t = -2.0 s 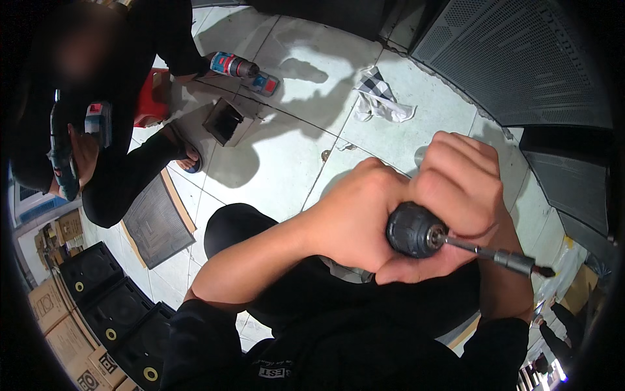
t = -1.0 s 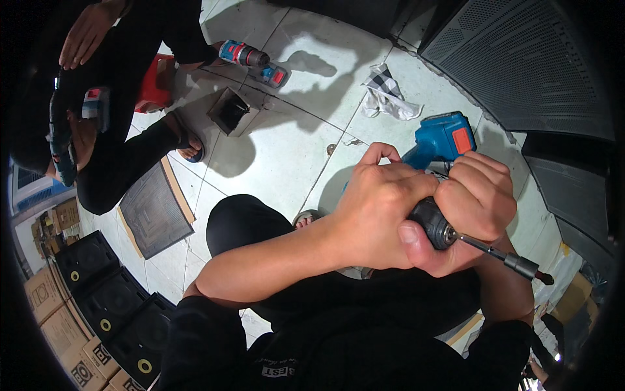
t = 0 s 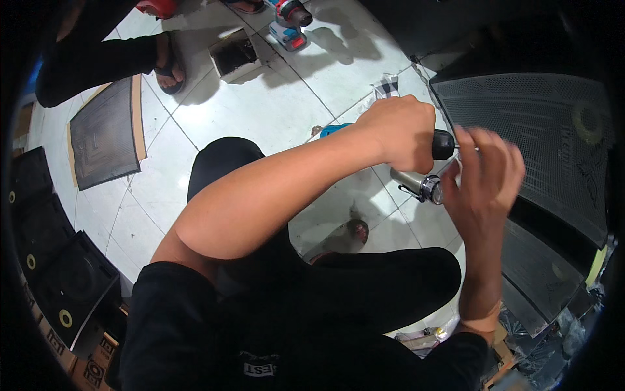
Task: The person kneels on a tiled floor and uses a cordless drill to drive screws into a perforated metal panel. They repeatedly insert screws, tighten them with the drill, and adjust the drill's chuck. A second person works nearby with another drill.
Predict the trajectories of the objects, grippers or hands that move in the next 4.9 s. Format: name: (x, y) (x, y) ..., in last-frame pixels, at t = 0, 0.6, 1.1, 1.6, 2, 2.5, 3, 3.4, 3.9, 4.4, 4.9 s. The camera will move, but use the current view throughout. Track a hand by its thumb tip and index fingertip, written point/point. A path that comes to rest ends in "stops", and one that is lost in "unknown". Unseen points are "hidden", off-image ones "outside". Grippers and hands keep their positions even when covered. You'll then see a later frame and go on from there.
blue cordless drill with long screwdriver bit: (400, 140) (389, 152) (384, 133) (375, 129) (398, 140) (425, 163) (446, 178) (431, 168) (349, 165) (341, 156) (350, 169)
stainless steel flask: (418, 184) (418, 184) (418, 184) (418, 184) (418, 184) (436, 185) (440, 189) (442, 193) (446, 197) stops
left hand: (414, 159)/(404, 145) (412, 178)/(404, 161) (410, 170)/(403, 161) (398, 167)/(396, 154) (430, 143)/(417, 131) (446, 121)/(440, 125) (457, 121)/(455, 139) (451, 130)/(438, 134) (360, 143)/(350, 142) (352, 135)/(334, 116) (373, 126)/(349, 86)
right hand: (465, 163)/(464, 147) (443, 138)/(445, 136) (434, 148)/(436, 150) (420, 146)/(421, 145) (463, 154)/(470, 120) (432, 194)/(440, 142) (413, 185)/(427, 159) (409, 187)/(410, 171) (386, 225)/(386, 176) (390, 246)/(391, 194) (390, 246)/(389, 195)

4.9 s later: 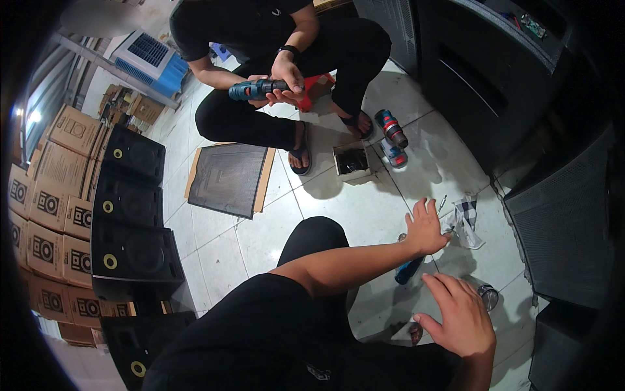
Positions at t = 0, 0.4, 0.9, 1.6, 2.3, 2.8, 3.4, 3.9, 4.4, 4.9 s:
teal cordless drill with grey battery: (256, 90) (256, 90) (268, 92) (282, 79) (478, 224) (520, 270) (486, 287) (515, 257) (487, 237) (476, 239)
short metal socket bit: hidden hidden (308, 109) (349, 41) (501, 129) (498, 168) hidden hidden hidden hidden
left hand: (444, 235)/(430, 200) (292, 120)/(280, 86) (275, 106)/(268, 80) (297, 106)/(286, 71) (488, 218)/(494, 205) (463, 216)/(499, 164) (456, 221)/(477, 220) (467, 122)/(475, 168) (472, 138)/(455, 164) (486, 153)/(466, 167)
right hand: (421, 319)/(429, 277) (421, 310)/(428, 271) (415, 309)/(424, 271) (411, 274)/(424, 225) (493, 243)/(514, 208) (480, 276)/(509, 244) (469, 267)/(489, 246) (468, 265)/(480, 243) (450, 257)/(456, 245) (457, 259)/(468, 249)

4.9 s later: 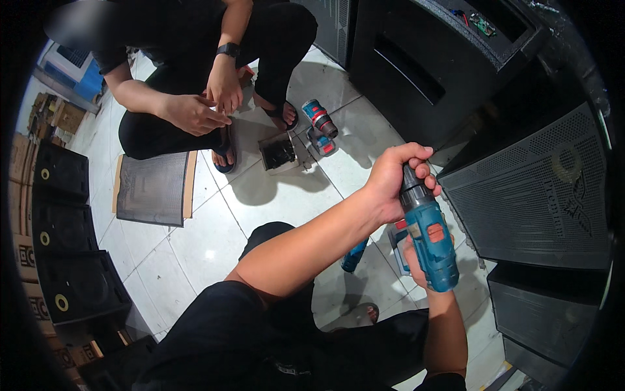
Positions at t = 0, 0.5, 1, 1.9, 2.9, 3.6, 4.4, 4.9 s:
blue cordless drill with long screwdriver bit: (353, 255) (353, 255) (353, 255) (353, 255) (353, 255) (358, 246) (482, 258) (490, 252)
teal cordless drill with grey battery: (428, 233) (434, 231) (437, 229) (252, 75) hidden (201, 96) stops
short metal socket bit: hidden hidden (358, 121) hidden hidden hidden (398, 157) hidden
left hand: (429, 147)/(409, 162) (411, 126)/(412, 152) (358, 123)/(363, 117) (417, 222)/(415, 218) (382, 180)/(393, 171) (376, 152)/(384, 140) (398, 162)/(405, 154) (380, 223)/(389, 220)
right hand: (403, 245)/(413, 235) (413, 248)/(423, 230) (411, 244)/(432, 209) (241, 108)/(250, 103) (297, 65)/(322, 29) (347, 250)/(350, 239) (446, 279)/(457, 238) (475, 293)/(466, 253)

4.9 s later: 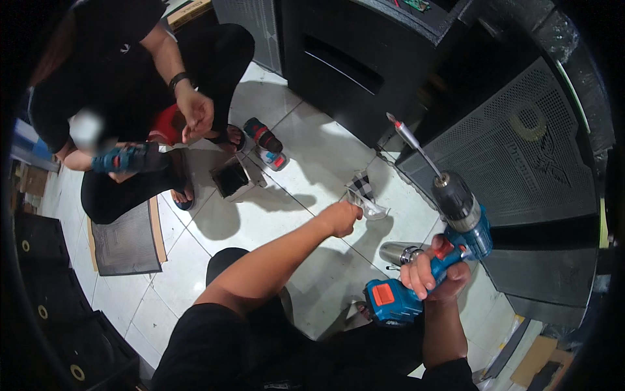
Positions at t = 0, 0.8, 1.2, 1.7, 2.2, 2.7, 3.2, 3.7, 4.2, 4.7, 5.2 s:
blue cordless drill with long screwdriver bit: (459, 233) (463, 255) (459, 256) (460, 255) (448, 256) (433, 252) (415, 257) (396, 266) stops
left hand: (346, 224)/(355, 219) (329, 238)/(329, 234) (322, 242)/(324, 231) (333, 258)/(332, 251) (382, 229)/(375, 214) (363, 182)/(406, 174) (380, 221)/(393, 180) (363, 188)/(390, 189) (358, 172)/(393, 174) (354, 165)/(366, 202) (367, 164)/(364, 202)
right hand: (454, 275)/(433, 239) (457, 293)/(431, 263) (452, 298)/(421, 260) (454, 296)/(425, 249) (433, 303)/(404, 274) (414, 278)/(400, 250) (389, 277)/(394, 262) (378, 278)/(394, 255) (373, 292)/(376, 275) (370, 294)/(383, 269) (371, 294)/(372, 278)

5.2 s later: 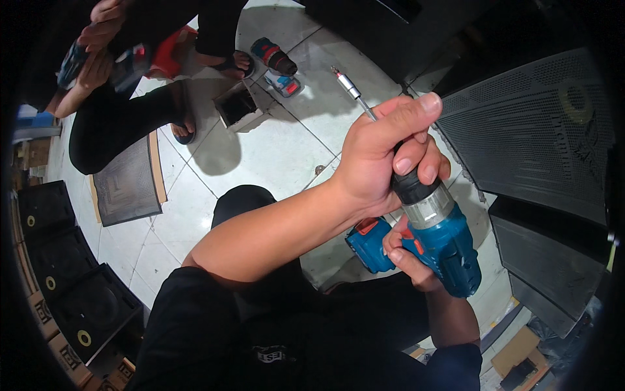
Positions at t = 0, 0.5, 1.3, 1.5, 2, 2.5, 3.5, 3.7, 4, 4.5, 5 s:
blue cordless drill with long screwdriver bit: (436, 230) (425, 239) (390, 212) (386, 213) (449, 201) (441, 209) (416, 254) (371, 295) (387, 250) (435, 215) (439, 208)
left hand: (417, 85)/(410, 136) (437, 98)/(389, 145) (392, 110)/(377, 123) (383, 131)/(381, 136) (382, 159)/(422, 139) (377, 175)/(386, 161) (354, 225)/(365, 216) (326, 267)/(335, 262) (336, 212)/(349, 204) (382, 166)/(386, 156) (385, 162)/(380, 153)
right hand: (392, 254)/(395, 235) (391, 249)/(393, 240) (411, 203)/(411, 193) (408, 201)/(407, 191) (430, 220)/(428, 204) (423, 241)/(419, 214) (409, 262)/(419, 258) (388, 276)/(389, 268) (398, 244)/(395, 232) (408, 253)/(404, 223) (412, 257)/(411, 233)

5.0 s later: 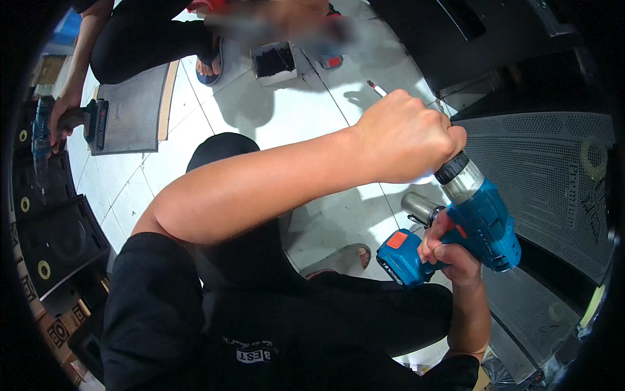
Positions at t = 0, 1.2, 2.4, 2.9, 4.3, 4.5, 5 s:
blue cordless drill with long screwdriver bit: (474, 210) (373, 287) (476, 228) (467, 217) (465, 205) (464, 203) (460, 200)
left hand: (435, 152)/(433, 142) (332, 244)/(337, 240) (511, 214)/(516, 203) (508, 212)/(505, 189) (502, 211)/(504, 183) (500, 212)/(503, 182) (494, 208)/(498, 174)
right hand: (435, 252)/(437, 229) (398, 272)/(397, 259) (458, 216)/(489, 195) (440, 204)/(467, 183) (431, 211)/(469, 187) (431, 209)/(470, 186) (435, 205)/(466, 186)

